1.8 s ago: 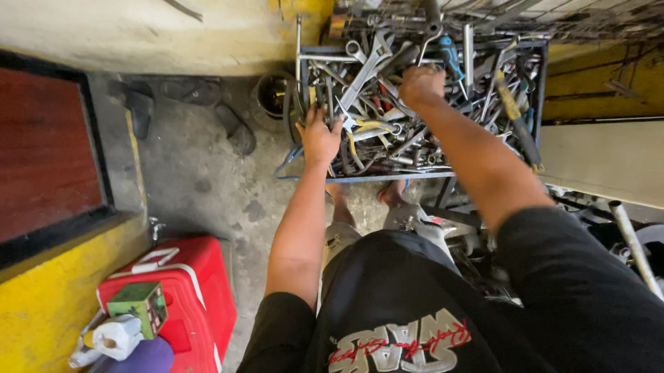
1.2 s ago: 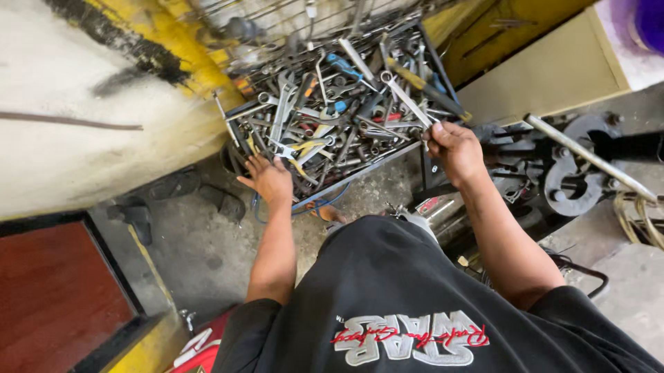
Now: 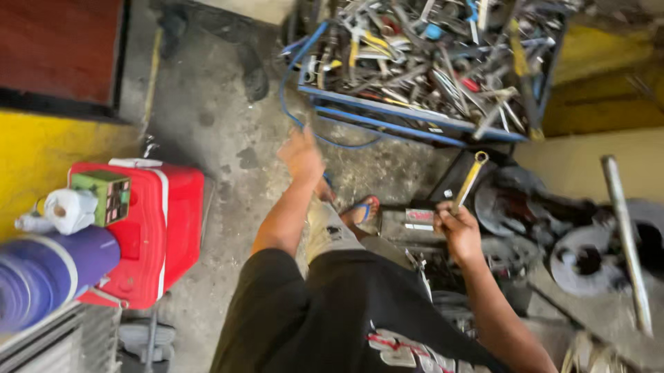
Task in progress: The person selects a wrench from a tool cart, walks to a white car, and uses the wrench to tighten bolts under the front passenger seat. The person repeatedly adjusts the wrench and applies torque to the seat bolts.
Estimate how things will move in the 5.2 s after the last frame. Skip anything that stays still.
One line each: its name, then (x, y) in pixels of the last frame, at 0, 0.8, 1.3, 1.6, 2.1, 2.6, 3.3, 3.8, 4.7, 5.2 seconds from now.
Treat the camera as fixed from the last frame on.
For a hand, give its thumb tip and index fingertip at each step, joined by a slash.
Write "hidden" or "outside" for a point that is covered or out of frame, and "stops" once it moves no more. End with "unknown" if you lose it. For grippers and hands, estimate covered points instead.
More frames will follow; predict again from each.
silver combination wrench: (467, 186) (423, 97) (436, 98) (435, 124) (428, 187) (391, 352) outside outside outside outside
left hand: (318, 159)/(311, 130) (335, 89)/(314, 135) (378, 129)/(379, 88) (383, 162)/(378, 152) (365, 172)/(362, 170) (315, 296)/(354, 316) outside outside outside outside
right hand: (444, 211)/(440, 208) (419, 126)/(424, 115) (431, 128)/(446, 104) (433, 154)/(454, 126) (424, 225)/(427, 216) (376, 364)/(375, 340) outside outside outside outside

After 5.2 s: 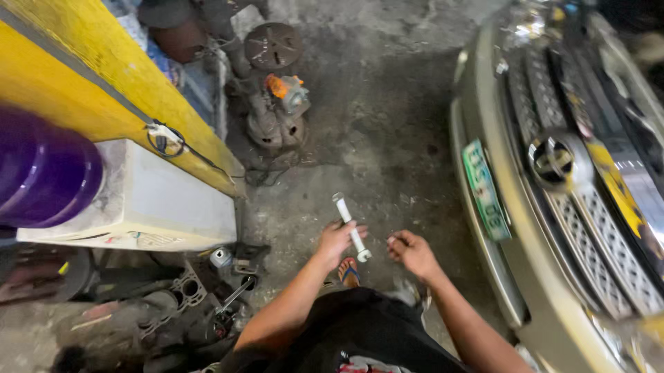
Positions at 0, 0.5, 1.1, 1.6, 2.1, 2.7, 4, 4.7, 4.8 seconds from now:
silver combination wrench: (351, 227) (417, 39) outside outside outside outside outside outside outside
left hand: (349, 224)/(353, 223) outside outside outside outside outside outside outside outside
right hand: (390, 240)/(387, 242) (413, 55)/(409, 56) outside outside outside outside outside outside outside

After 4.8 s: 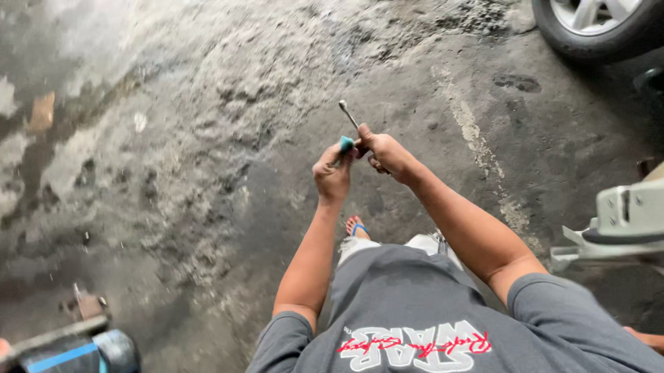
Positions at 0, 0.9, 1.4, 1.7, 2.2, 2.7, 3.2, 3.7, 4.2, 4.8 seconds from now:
silver combination wrench: (355, 124) outside outside outside outside outside outside outside outside outside
small teal and black part: (344, 146) (468, 10) outside outside outside outside outside outside outside outside
left hand: (351, 148)/(344, 140) outside outside outside outside outside outside outside outside outside
right hand: (361, 130)/(359, 150) outside outside outside outside outside outside outside outside outside

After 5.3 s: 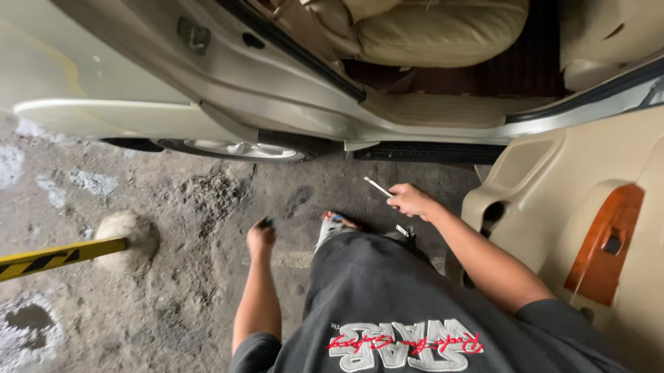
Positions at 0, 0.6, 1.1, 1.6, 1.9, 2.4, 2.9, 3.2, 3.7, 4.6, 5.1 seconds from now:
silver combination wrench: (384, 191) (372, 69) hidden hidden hidden hidden hidden hidden hidden hidden hidden
small teal and black part: (269, 222) (272, 258) stops
left hand: (272, 225)/(268, 213) (309, 174)/(298, 169) (372, 76)/(371, 66) (367, 70)/(357, 64) (355, 66)/(350, 68) (361, 72)/(351, 68) (356, 65)/(348, 65) stops
right hand: (388, 200)/(384, 198) (378, 73)/(375, 73) (366, 79)/(369, 86) (370, 86)/(372, 88) (361, 83)/(363, 84) (377, 83)/(374, 80) (376, 77)/(372, 73) (376, 84)/(365, 80) (379, 75)/(379, 74) (377, 86)/(370, 83) (378, 68)/(378, 65)

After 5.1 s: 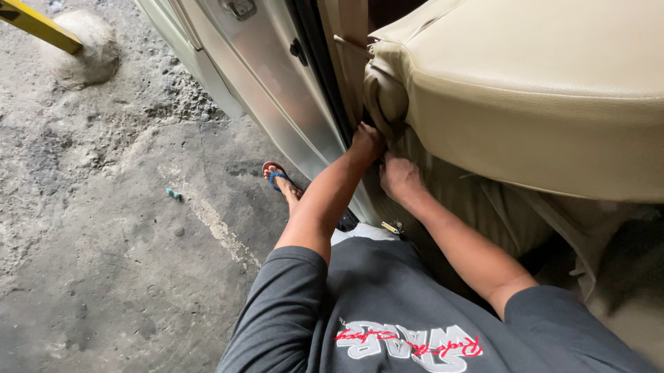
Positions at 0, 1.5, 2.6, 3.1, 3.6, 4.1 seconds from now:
right hand: (384, 168)/(388, 164) (369, 169)/(369, 158) (380, 169)/(380, 162) (381, 170)/(384, 161) (368, 174)/(371, 157) (377, 178)/(377, 159)

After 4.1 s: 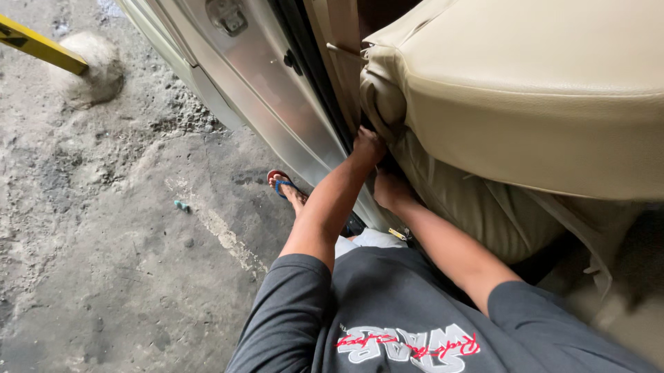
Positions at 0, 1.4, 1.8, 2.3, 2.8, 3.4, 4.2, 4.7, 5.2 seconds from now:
left hand: (381, 148)/(377, 139) (384, 147)/(382, 138) (382, 146)/(381, 136) (382, 149)/(380, 140) (380, 155)/(378, 145) (382, 156)/(381, 145) (387, 151)/(386, 134) (394, 150)/(394, 130) (392, 141)/(387, 120)
right hand: (381, 185)/(379, 166) (374, 183)/(373, 173) (374, 176)/(374, 169) (372, 175)/(372, 159) (361, 165)/(361, 155) (376, 176)/(378, 165) (382, 169)/(385, 167) (363, 161)/(364, 156) (363, 222)/(367, 219)

